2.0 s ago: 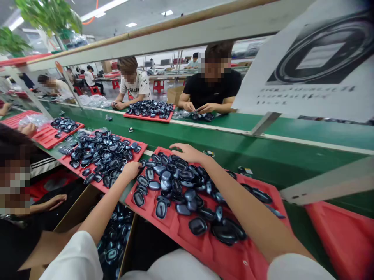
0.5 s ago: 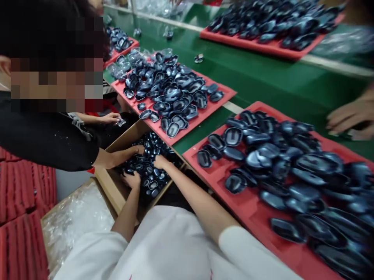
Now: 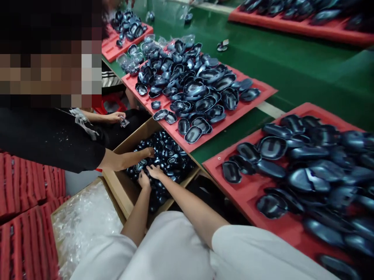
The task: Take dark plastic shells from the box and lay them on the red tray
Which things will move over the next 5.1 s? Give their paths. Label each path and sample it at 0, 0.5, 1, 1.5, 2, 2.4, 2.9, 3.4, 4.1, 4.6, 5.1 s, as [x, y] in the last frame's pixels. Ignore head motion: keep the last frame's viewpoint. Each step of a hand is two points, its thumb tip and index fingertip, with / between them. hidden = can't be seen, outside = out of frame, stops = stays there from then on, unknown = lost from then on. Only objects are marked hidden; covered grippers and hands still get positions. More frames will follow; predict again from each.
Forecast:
handful of dark plastic shells: [148, 174] [154, 173] [164, 165] [235, 155] outside outside outside hidden hidden hidden hidden
handful of dark plastic shells: hidden hidden hidden hidden hidden hidden hidden hidden [155, 176] [151, 182] [207, 185]
left hand: [141, 170]/[144, 171] [147, 171]/[148, 167] [153, 164]/[152, 154] [222, 155]/[215, 132] unknown
right hand: [147, 165]/[150, 166] [155, 164]/[153, 162] [168, 157]/[164, 149] [261, 136]/[246, 116] unknown

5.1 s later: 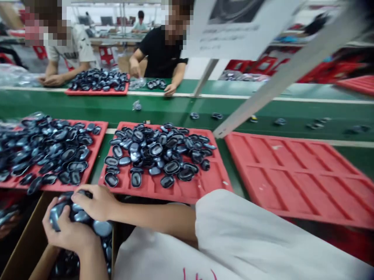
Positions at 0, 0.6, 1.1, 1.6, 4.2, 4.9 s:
handful of dark plastic shells: [76, 212] [237, 159] [225, 161] [214, 161] hidden hidden
handful of dark plastic shells: hidden hidden hidden hidden [52, 245] [106, 158]
left hand: [70, 206]/[60, 198] [243, 146]/[246, 140] [228, 157]/[233, 150] [212, 158]/[217, 147] [40, 258]/[38, 252] [96, 158]/[95, 152]
right hand: [72, 196]/[71, 199] [252, 148]/[235, 144] [236, 156]/[230, 148] [221, 154]/[220, 141] [48, 245]/[47, 235] [105, 158]/[104, 145]

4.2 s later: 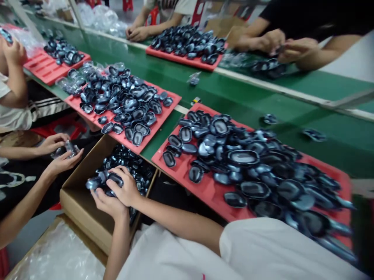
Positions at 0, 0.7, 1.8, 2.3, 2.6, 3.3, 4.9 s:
red tray heaped with shells: [245, 171] [245, 171] [245, 171] [245, 171] [245, 171] [245, 171] [256, 167]
handful of dark plastic shells: [106, 182] [198, 139] [212, 144] [212, 159] [210, 162] [209, 164] hidden
left hand: [99, 186]/[97, 180] [200, 135]/[184, 125] [212, 146]/[210, 142] [218, 153]/[217, 150] [211, 156]/[213, 154] [211, 178]/[215, 174] [180, 140]/[182, 135]
right hand: [106, 181]/[106, 173] [222, 143]/[221, 123] [224, 150]/[225, 124] [224, 189]/[221, 188] [228, 191]/[215, 187] [286, 124]/[273, 123] outside/[354, 177]

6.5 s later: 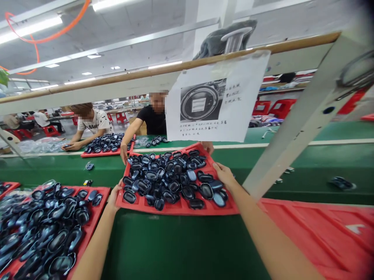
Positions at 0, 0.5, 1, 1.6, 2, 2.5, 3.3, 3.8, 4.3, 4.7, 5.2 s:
red tray heaped with shells: [172, 183] [169, 180] [166, 161] [160, 152] [164, 153] [166, 148] [162, 139] [163, 135] stops
red tray with white mark: [330, 245] [330, 245] [330, 245] [330, 245] [330, 245] [330, 245] [330, 245] [330, 245] [330, 245] [330, 245] outside
small bunch of dark plastic shells: hidden hidden hidden [149, 173] [149, 173] [149, 173] [145, 171] [150, 172] [171, 197] [166, 236] [138, 263]
left hand: [123, 188]/[126, 176] [125, 182]/[128, 173] [126, 160]/[128, 157] [123, 152]/[127, 148] [130, 155]/[135, 155] [135, 150]/[139, 151] [146, 180]/[145, 173] [155, 180]/[154, 174] [170, 204]/[171, 193] [165, 231]/[162, 214] [144, 231]/[143, 209]

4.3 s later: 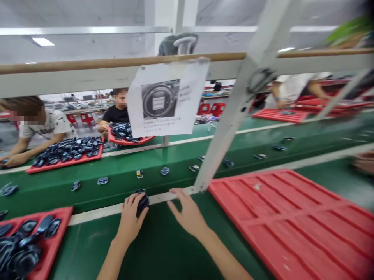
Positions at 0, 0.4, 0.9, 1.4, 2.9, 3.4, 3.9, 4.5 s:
red tray with white mark: [292, 222] [292, 222] [202, 267] [138, 227] stops
small bunch of dark plastic shells: [141, 201] [134, 256] hidden [150, 219] hidden hidden hidden hidden
left hand: [143, 205]/[144, 193] [139, 238]/[135, 219] [114, 250]/[112, 224] [162, 231]/[164, 203] unknown
right hand: [173, 198]/[172, 191] [245, 251]/[239, 241] outside [155, 199]/[150, 201] unknown

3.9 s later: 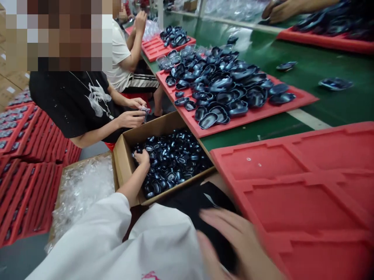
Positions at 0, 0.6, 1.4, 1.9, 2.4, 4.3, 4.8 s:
handful of dark plastic shells: hidden [146, 154] [153, 148] [242, 130] outside outside outside
left hand: [144, 150]/[140, 150] [140, 155]/[144, 159] [151, 150]/[151, 148] [230, 139]/[223, 135] outside unknown
right hand: [184, 204]/[179, 188] [142, 145]/[144, 143] [156, 142]/[153, 142] [256, 131]/[249, 117] outside unknown

